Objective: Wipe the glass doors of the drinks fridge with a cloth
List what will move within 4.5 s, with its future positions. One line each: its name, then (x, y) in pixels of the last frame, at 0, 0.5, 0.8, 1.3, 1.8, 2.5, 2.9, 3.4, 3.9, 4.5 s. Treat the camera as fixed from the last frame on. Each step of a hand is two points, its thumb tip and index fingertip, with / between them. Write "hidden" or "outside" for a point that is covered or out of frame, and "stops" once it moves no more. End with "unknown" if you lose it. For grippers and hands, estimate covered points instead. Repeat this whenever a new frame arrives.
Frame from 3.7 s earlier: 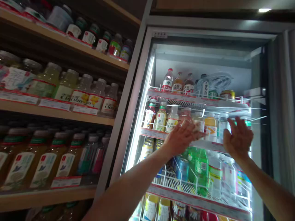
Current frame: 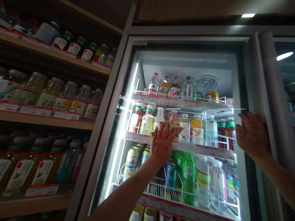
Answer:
small whitish wiping cloth: (172, 127) (134, 108) (192, 135) (189, 146) (172, 146) (134, 133) (128, 133) (131, 134) (131, 131) (147, 138)
left hand: (173, 142)/(179, 132) (142, 116)/(141, 108) (181, 144)/(192, 135) (178, 154)/(188, 145) (165, 156)/(174, 148) (141, 147)/(142, 137) (140, 148)/(143, 138) (141, 148)/(143, 138) (139, 145)/(142, 135) (147, 152)/(152, 144)

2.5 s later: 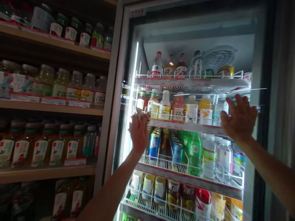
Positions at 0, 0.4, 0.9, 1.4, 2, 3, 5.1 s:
small whitish wiping cloth: (140, 116) (134, 116) (137, 116) (137, 113) (152, 120) (160, 119) (156, 162)
left hand: (147, 128)/(148, 119) (146, 129)/(149, 120) (147, 129)/(149, 120) (146, 127)/(147, 118) (154, 132)/(157, 125) (160, 133)/(165, 126) (145, 168)/(154, 166)
right hand: (221, 111)/(226, 98) (221, 111)/(226, 99) (222, 111)/(226, 100) (222, 111)/(226, 99) (222, 120)/(226, 108) (223, 122)/(226, 110) unknown

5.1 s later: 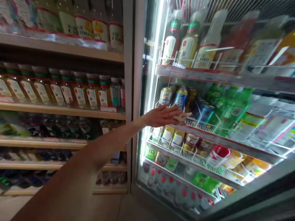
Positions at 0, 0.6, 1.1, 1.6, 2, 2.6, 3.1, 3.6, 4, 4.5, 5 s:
small whitish wiping cloth: (181, 117) (217, 87) (258, 78) (243, 46) (265, 32) (238, 30) (267, 57) (275, 71) outside outside outside
left hand: (169, 120)/(179, 119) (195, 86)/(184, 88) (237, 94)/(266, 77) (192, 66)/(194, 36) (195, 67)/(196, 37) (193, 67)/(196, 38) (193, 68)/(194, 40) (191, 72)/(192, 47) (187, 79)/(189, 56) (185, 83)/(187, 62) (185, 83)/(186, 62)

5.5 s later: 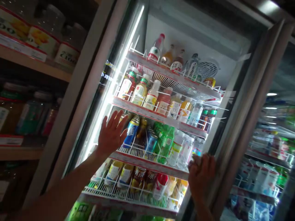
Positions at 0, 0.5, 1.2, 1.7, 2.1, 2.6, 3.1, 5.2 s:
small whitish wiping cloth: (195, 161) (181, 162) (161, 163) (157, 162) (192, 151) (196, 142) (199, 137) hidden
left hand: (126, 129)/(127, 115) (126, 129)/(127, 115) (122, 132)/(125, 119) stops

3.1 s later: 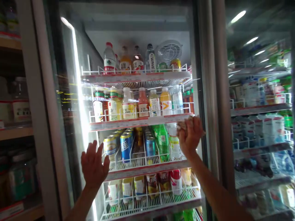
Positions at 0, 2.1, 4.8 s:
small whitish wiping cloth: (183, 126) hidden (184, 160)

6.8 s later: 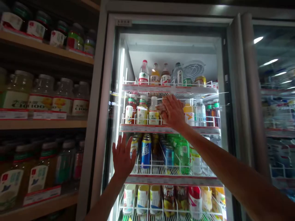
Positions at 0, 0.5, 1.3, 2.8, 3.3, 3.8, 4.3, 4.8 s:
small whitish wiping cloth: (162, 109) (164, 106) (158, 102) (170, 116) (162, 122) (163, 132) (145, 126) (143, 137)
left hand: (134, 149)/(132, 137) (135, 144)/(133, 133) (156, 107)/(155, 98) (162, 121)/(168, 113) (155, 127)/(161, 119) (157, 139)/(165, 130) (146, 135)/(149, 125) (146, 146)/(148, 136)
right hand: (161, 117)/(160, 105) (164, 112)/(163, 98) (195, 106)/(201, 93) (200, 108)/(203, 98) (200, 109)/(204, 98) (203, 110)/(205, 101) (203, 120)/(206, 109) (201, 131)/(205, 118)

